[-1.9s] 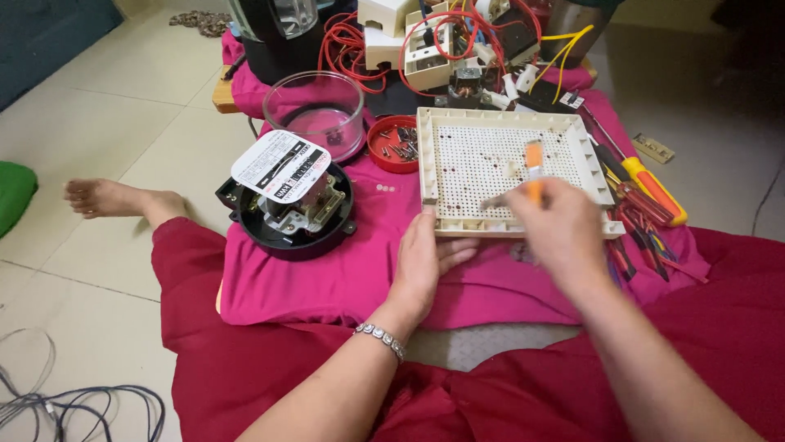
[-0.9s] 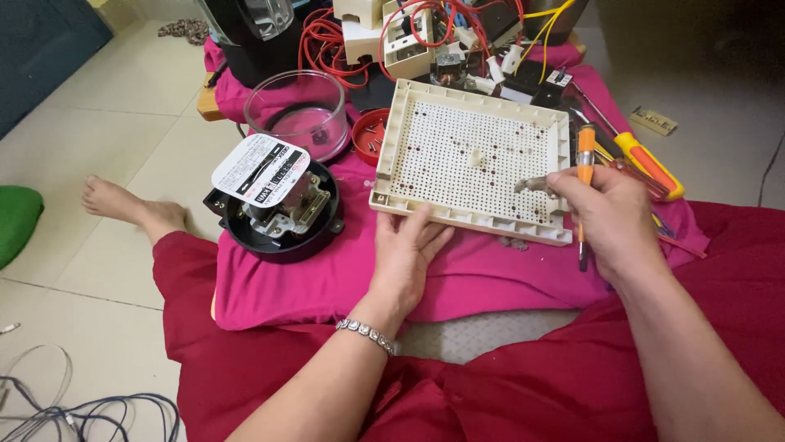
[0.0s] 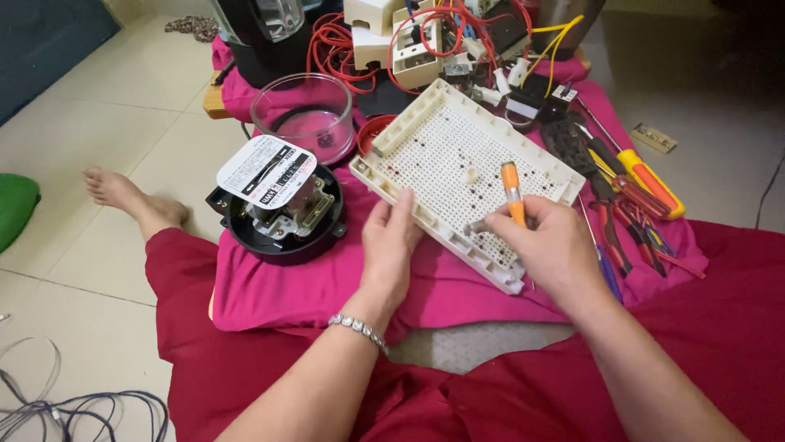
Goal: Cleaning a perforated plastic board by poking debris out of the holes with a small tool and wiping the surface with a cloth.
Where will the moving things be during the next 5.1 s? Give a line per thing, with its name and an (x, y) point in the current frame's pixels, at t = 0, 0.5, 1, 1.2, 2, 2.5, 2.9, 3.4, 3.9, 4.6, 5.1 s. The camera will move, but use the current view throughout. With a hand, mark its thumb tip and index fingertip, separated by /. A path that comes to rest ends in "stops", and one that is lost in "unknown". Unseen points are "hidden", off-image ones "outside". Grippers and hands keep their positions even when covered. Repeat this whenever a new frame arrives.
small orange screwdriver: (516, 209) (509, 217) (485, 229) (500, 232) (554, 253) (504, 267) (501, 266) (505, 257) (493, 267) (480, 259) (473, 254)
small gray cloth scrap: (476, 227) (467, 233) (461, 240) (466, 239) (466, 244) (466, 244) (466, 244) (466, 244) (460, 243) (458, 243) (453, 243)
left hand: (405, 194)/(402, 189) (419, 204)/(387, 185) (429, 208)/(423, 193) (428, 209)/(422, 194) (427, 212)/(430, 202) (427, 212)/(429, 202) (422, 210)/(425, 201) (433, 216)/(429, 202) (432, 217)/(426, 206) (432, 219)/(426, 207) (432, 218)/(419, 207)
right hand: (489, 224)/(497, 223) (490, 229)/(504, 233) (468, 244)/(486, 253) (479, 250)/(488, 247) (514, 258)/(506, 242) (529, 237)/(512, 235) (505, 285)/(494, 261) (519, 276)/(510, 257) (509, 283)/(500, 268) (496, 279)/(495, 266) (498, 273)/(479, 265)

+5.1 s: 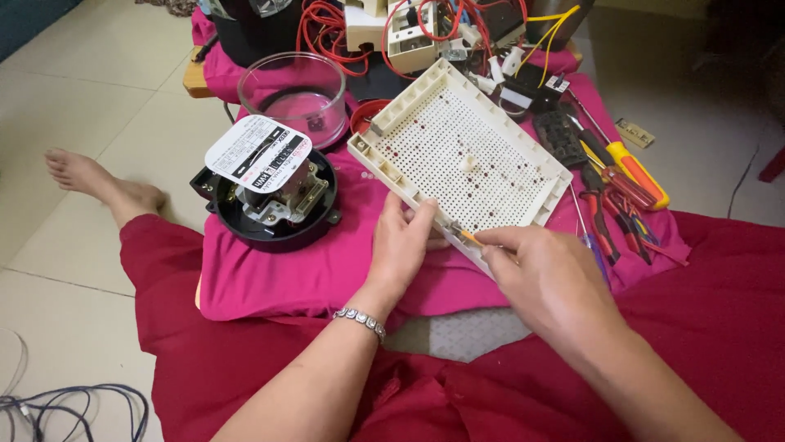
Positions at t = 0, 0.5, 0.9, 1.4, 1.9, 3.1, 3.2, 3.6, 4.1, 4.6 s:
white perforated plastic board: (462, 165) (462, 164) (462, 165) (461, 165) (462, 164) (448, 155) stops
small orange screwdriver: (471, 238) (486, 246) (471, 240) (466, 239) (477, 243) (481, 218) (475, 241) (470, 234) (475, 228) (475, 237)
small gray cloth scrap: (451, 227) (461, 233) (453, 230) (450, 229) (457, 232) (460, 200) (453, 220) stops
right hand: (497, 258)/(477, 250) (510, 261)/(493, 257) (490, 252)/(475, 251) (487, 254)/(471, 249) (493, 258)/(478, 254) (490, 247)/(478, 228) (490, 259)/(476, 245) (484, 249)/(467, 240) (498, 248)/(478, 236) (495, 252)/(481, 248)

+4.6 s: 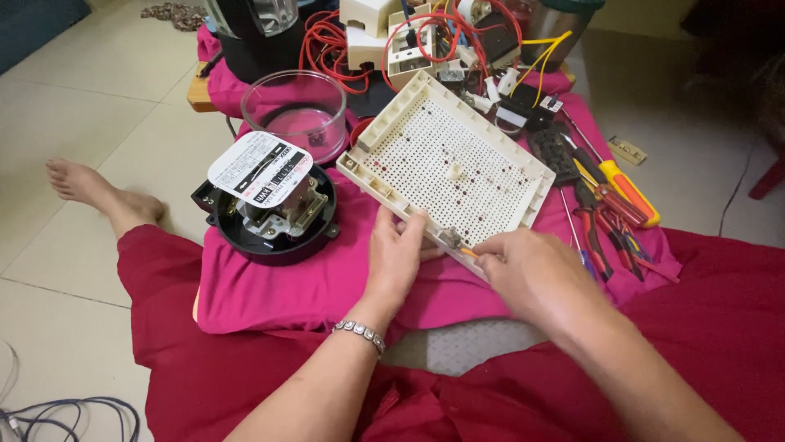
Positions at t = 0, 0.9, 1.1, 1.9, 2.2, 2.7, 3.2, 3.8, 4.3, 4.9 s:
right hand: (489, 268)/(475, 264) (472, 255)/(460, 252) (484, 261)/(472, 263) (482, 266)/(465, 257) (497, 251)/(482, 253) (497, 260)/(480, 263) (479, 265)/(471, 258) (494, 255)/(481, 261) (495, 253)/(485, 260) (485, 246)/(471, 251)

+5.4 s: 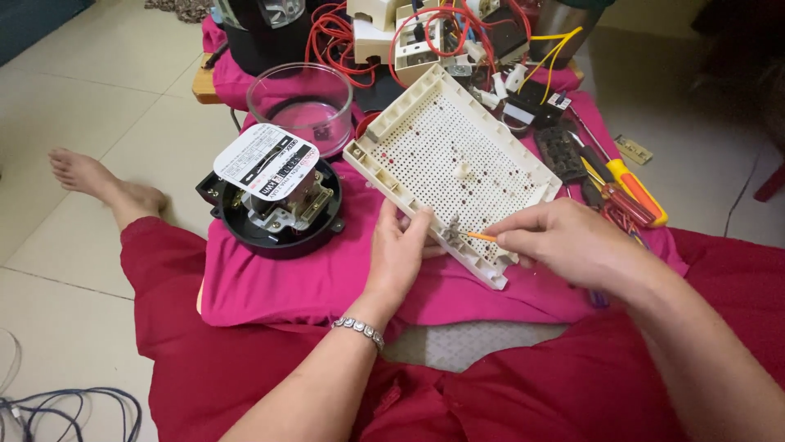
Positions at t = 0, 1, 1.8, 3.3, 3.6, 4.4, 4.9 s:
white perforated plastic board: (455, 172) (455, 169) (453, 169) (515, 118) (548, 137) (515, 135) (514, 130)
small orange screwdriver: (485, 237) (483, 264) (492, 235) (487, 225) (482, 236) (520, 227) (488, 237)
small gray cloth scrap: (451, 230) (451, 236) (469, 220) (474, 218) (469, 227) (473, 224) (470, 219)
left hand: (423, 211)/(411, 195) (422, 210)/(409, 197) (424, 211)/(409, 194) (467, 187)/(455, 158) (475, 187)/(470, 153) (466, 238)/(454, 187) (469, 241)/(456, 187)
right hand: (507, 244)/(492, 239) (480, 251)/(469, 247) (510, 256)/(494, 236) (506, 242)/(488, 237) (497, 247)/(483, 237) (544, 248)/(527, 230) (509, 256)/(492, 241)

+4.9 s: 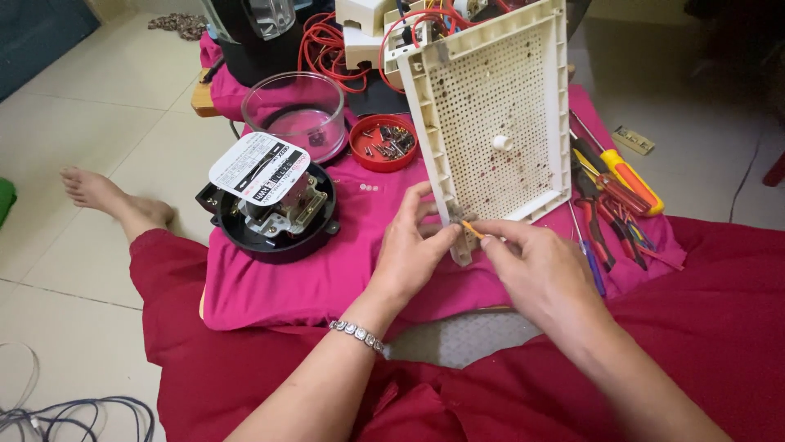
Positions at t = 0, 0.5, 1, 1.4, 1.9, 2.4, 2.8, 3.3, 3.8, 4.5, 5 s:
white perforated plastic board: (492, 125) (494, 126) (501, 125) (507, 130) (508, 128) (508, 128) (508, 129) (515, 130) stops
left hand: (456, 235)/(441, 184) (457, 236)/(443, 186) (458, 237)/(446, 186) (459, 240)/(454, 194) stops
right hand: (493, 248)/(478, 234) (502, 247)/(482, 237) (494, 243)/(483, 232) (484, 250)/(463, 243) (489, 249)/(470, 247) (483, 249)/(461, 245) (483, 250)/(462, 247) (484, 250)/(465, 247) (486, 250)/(465, 236) (499, 248)/(478, 243) (489, 247)/(466, 253)

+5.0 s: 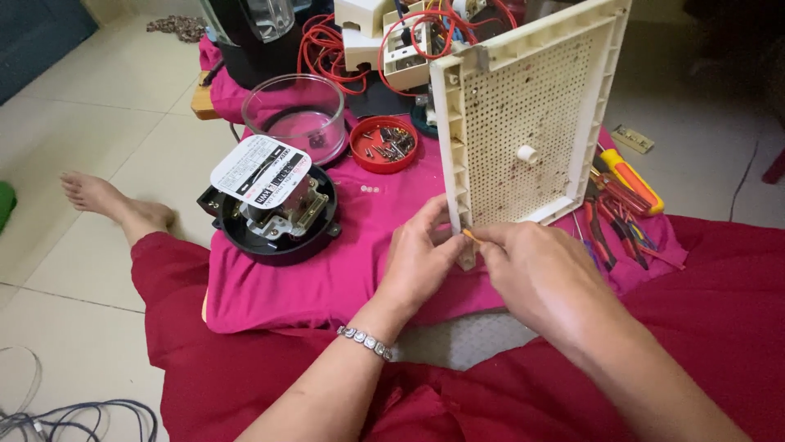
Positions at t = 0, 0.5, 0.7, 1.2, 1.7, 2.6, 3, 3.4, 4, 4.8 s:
white perforated plastic board: (525, 133) (525, 131) (527, 133) (521, 130) (527, 133) (531, 130) (518, 130) (503, 130) (512, 130) (528, 134)
small orange screwdriver: (470, 235) (480, 225) (483, 233) (481, 229) (472, 230) (481, 230) (489, 248) (494, 251) (498, 248) (467, 220)
small gray cloth scrap: (467, 223) (467, 220) (469, 223) (467, 220) hidden hidden hidden hidden (459, 211) (456, 203)
left hand: (464, 243)/(461, 194) (470, 244)/(466, 194) (469, 244)/(464, 195) (463, 244)/(459, 196) (461, 247)/(461, 198) (464, 244)/(466, 200) (466, 243)/(462, 195) (475, 240)/(463, 182) (467, 234)/(453, 177) (472, 220)/(463, 191)
right hand: (497, 252)/(473, 257) (507, 244)/(486, 227) (511, 249)/(491, 236) (509, 245)/(489, 231) (503, 251)/(482, 235) (505, 245)/(489, 233) (497, 247)/(482, 232) (501, 246)/(485, 225) (505, 243)/(489, 223) (488, 236)/(471, 221)

